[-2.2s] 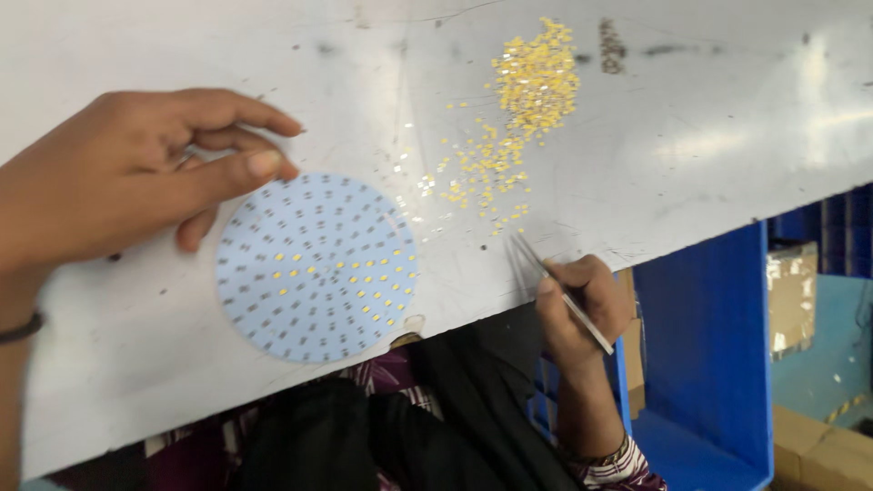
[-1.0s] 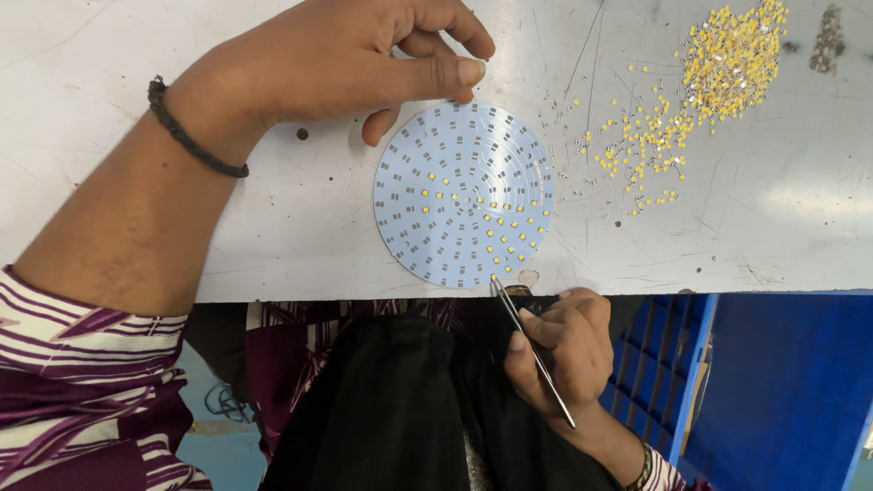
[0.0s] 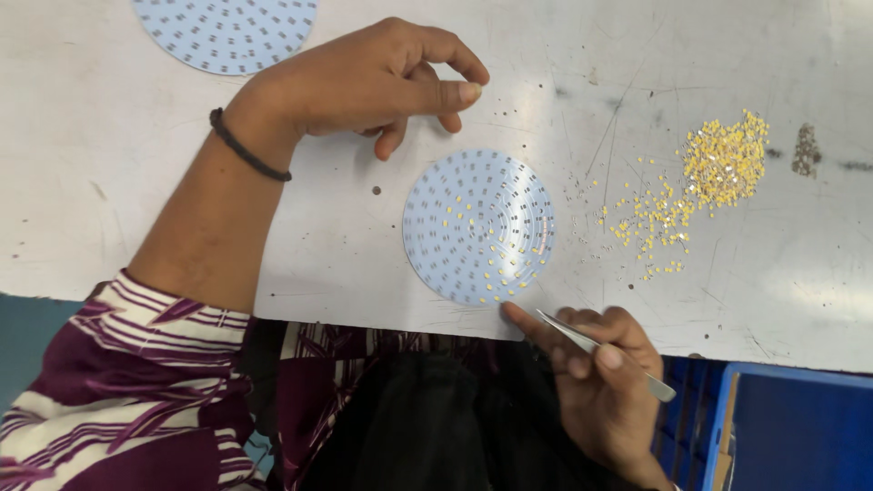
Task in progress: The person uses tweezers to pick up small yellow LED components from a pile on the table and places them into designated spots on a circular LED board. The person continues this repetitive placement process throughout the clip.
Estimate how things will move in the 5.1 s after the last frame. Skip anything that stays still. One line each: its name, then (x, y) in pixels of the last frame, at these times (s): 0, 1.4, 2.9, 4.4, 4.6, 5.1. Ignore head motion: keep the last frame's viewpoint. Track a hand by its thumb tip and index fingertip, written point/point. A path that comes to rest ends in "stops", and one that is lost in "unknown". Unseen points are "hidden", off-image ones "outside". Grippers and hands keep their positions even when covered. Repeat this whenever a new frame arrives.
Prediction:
metal tweezers: (608, 355) (631, 355) (676, 363) (673, 354) (669, 351) (552, 383)
small yellow LED chip: hidden hidden hidden (623, 283) (622, 282) (507, 316)
left hand: (468, 99)/(473, 86) (467, 93)/(474, 91) (466, 102)/(461, 90) (453, 137)/(468, 128) (464, 137)/(481, 125) (479, 137)/(485, 119)
right hand: (600, 347)/(582, 347) (592, 356)/(589, 345) (656, 334)/(661, 335) (647, 328)/(662, 328) (648, 326)/(660, 326) (533, 356)/(551, 359)

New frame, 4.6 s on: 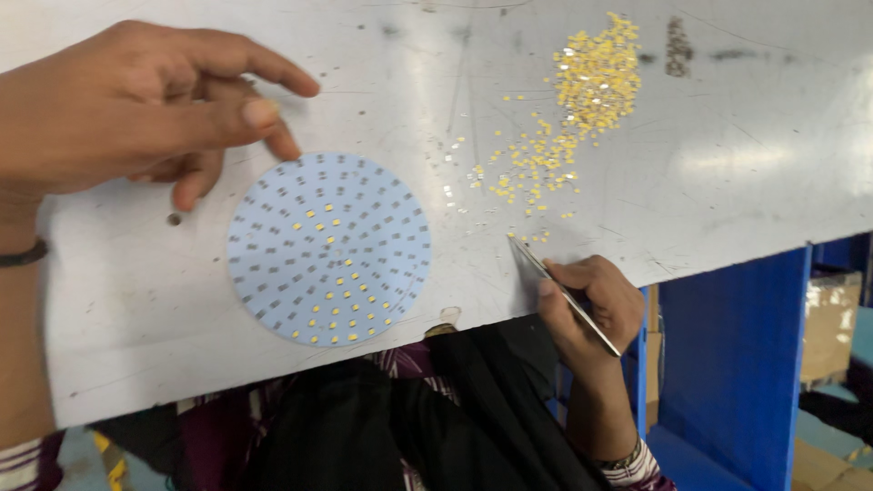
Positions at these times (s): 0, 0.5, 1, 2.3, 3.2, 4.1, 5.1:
metal tweezers: (566, 296) (459, 364) (572, 298) (479, 345) (598, 284) (588, 286) (475, 335)
small yellow LED chip: (510, 236) (399, 305) (395, 306) (395, 306) hidden hidden hidden
left hand: (269, 112)/(303, 90) (278, 111)/(299, 82) (258, 106)/(284, 88) (266, 114)/(293, 82) (275, 106)/(303, 86) (270, 115)/(285, 93) (280, 118)/(300, 88)
right hand: (543, 276)/(555, 273) (433, 341)/(453, 339) (549, 275)/(563, 278) (450, 326)/(467, 322) (575, 263)/(584, 259) (562, 270)/(575, 269) (446, 315)/(462, 309)

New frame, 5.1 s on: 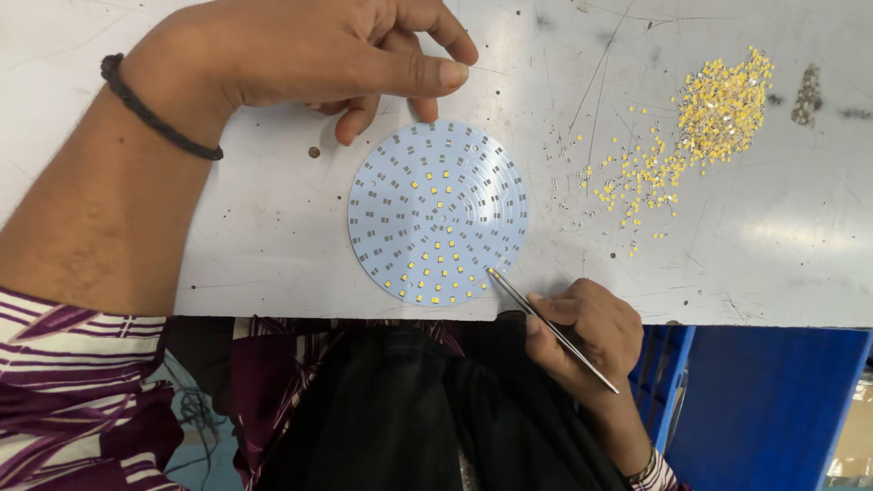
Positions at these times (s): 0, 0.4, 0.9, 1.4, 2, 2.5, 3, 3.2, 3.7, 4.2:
metal tweezers: (554, 331) (564, 335) (684, 321) (679, 318) (603, 340) (521, 333) (689, 322) (680, 318) (656, 325) (523, 322)
small yellow LED chip: hidden hidden (632, 256) (632, 256) (538, 270) (469, 264) hidden hidden hidden hidden
small yellow LED chip: hidden hidden hidden hidden hidden hidden (635, 253) (628, 252) (602, 253) (467, 254)
left hand: (451, 78)/(457, 56) (434, 80)/(455, 62) (419, 79)/(419, 62) (421, 80)/(421, 62) (429, 76)/(443, 55) (443, 86)/(449, 61) (422, 85)/(424, 65) (411, 87)/(414, 67) (413, 89)/(430, 65) (449, 97)/(448, 71)
right hand: (528, 306)/(544, 303) (550, 316)/(568, 312) (663, 300)/(681, 304) (655, 300)/(671, 300) (575, 310)/(596, 313) (495, 307)/(513, 305) (669, 300)/(681, 303) (659, 297)/(671, 299) (629, 295)/(640, 301) (493, 299)/(514, 294)

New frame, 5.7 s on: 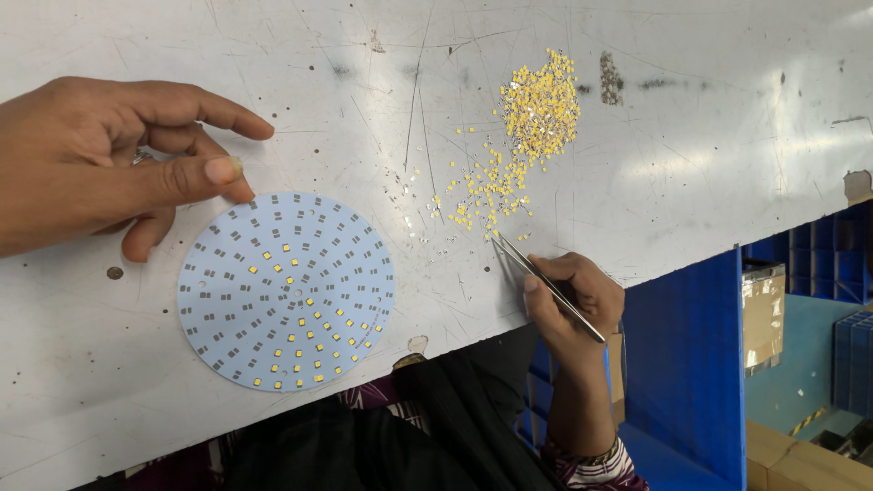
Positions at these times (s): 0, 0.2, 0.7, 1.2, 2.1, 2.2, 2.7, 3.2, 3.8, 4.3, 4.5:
metal tweezers: (550, 288) (552, 287) (491, 332) (410, 335) (551, 280) (552, 281) (526, 300) (388, 337) (564, 280) (542, 279) (549, 276)
small yellow LED chip: (495, 233) (495, 233) (422, 277) (336, 288) hidden hidden hidden hidden hidden hidden hidden
small yellow LED chip: hidden hidden hidden hidden (495, 229) (495, 229) (460, 247) (319, 285) hidden hidden hidden
left hand: (241, 162)/(244, 136) (249, 159)/(247, 134) (238, 171)/(261, 134) (254, 167)/(262, 132) (269, 171)/(274, 128) (269, 169)/(275, 126) (232, 172)/(267, 121) (246, 173)/(260, 125) (272, 170)/(279, 123) (266, 174)/(267, 137) (266, 170)/(270, 135)
right hand: (529, 273)/(536, 267) (531, 272)/(537, 264) (459, 306)/(473, 302) (374, 327)/(391, 313) (530, 266)/(537, 257) (529, 267)/(537, 258) (493, 280)/(499, 275) (352, 322)/(367, 310) (540, 259)/(545, 256) (521, 262)/(529, 259) (530, 259)/(535, 255)

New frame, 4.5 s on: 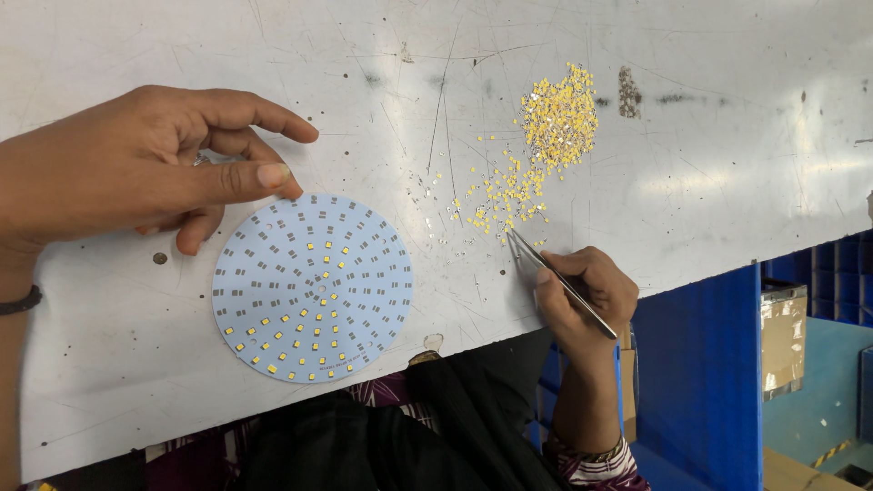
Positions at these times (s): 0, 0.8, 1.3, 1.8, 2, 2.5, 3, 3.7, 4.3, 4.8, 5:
metal tweezers: (562, 284) (396, 313) (388, 315) (502, 240) (498, 231) (488, 229) (447, 269) (365, 317) (519, 272) (509, 278) (428, 324)
left hand: (298, 169)/(301, 137) (285, 174)/(301, 134) (288, 175)/(302, 138) (297, 170)/(316, 125) (310, 171)/(318, 129) (303, 172)/(313, 133) (280, 173)/(301, 129) (283, 176)/(297, 139) (306, 180)/(316, 136) (284, 184)/(310, 136) (264, 180)/(285, 142)
right hand: (544, 266)/(550, 262) (364, 301)/(378, 292) (355, 307)/(366, 293) (480, 221)/(482, 215) (479, 212)/(484, 206) (463, 214)/(473, 204) (413, 254)/(422, 240) (333, 308)/(345, 293) (499, 255)/(505, 248) (487, 257)/(492, 249) (402, 302)/(411, 296)

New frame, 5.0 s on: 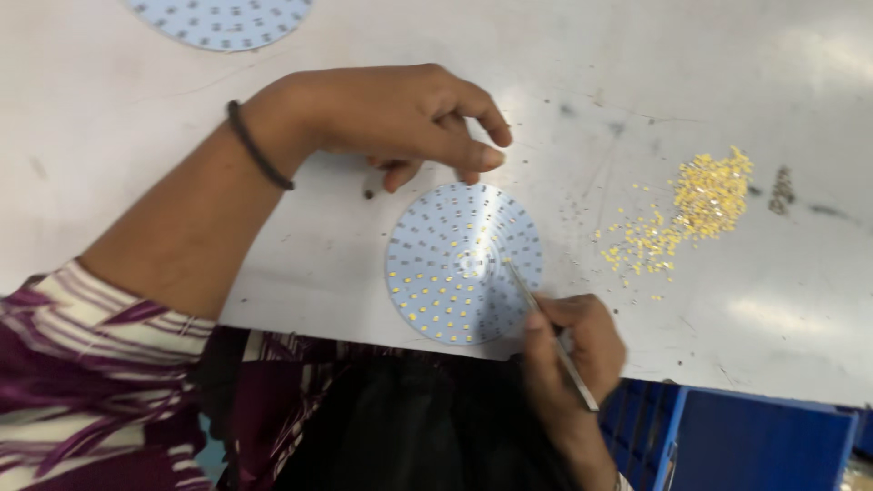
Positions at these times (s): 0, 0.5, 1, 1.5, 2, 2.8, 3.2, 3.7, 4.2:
metal tweezers: (552, 337) (501, 314) (659, 327) (645, 316) (721, 323) (528, 317) (544, 301) (573, 304) (670, 365)
left hand: (490, 164)/(494, 140) (493, 169)/(496, 139) (499, 170)/(512, 144) (513, 167)/(518, 145) (513, 172)/(500, 141) (506, 175)/(510, 157) (507, 175)/(512, 157) (502, 178)/(509, 158) (507, 171)/(509, 146)
right hand: (534, 308)/(543, 306) (479, 289)/(495, 283) (640, 298)/(649, 299) (624, 294)/(637, 288) (749, 337)/(731, 349) (501, 310)/(510, 294) (513, 306)/(520, 283) (537, 297)/(548, 279) (656, 340)/(658, 337)

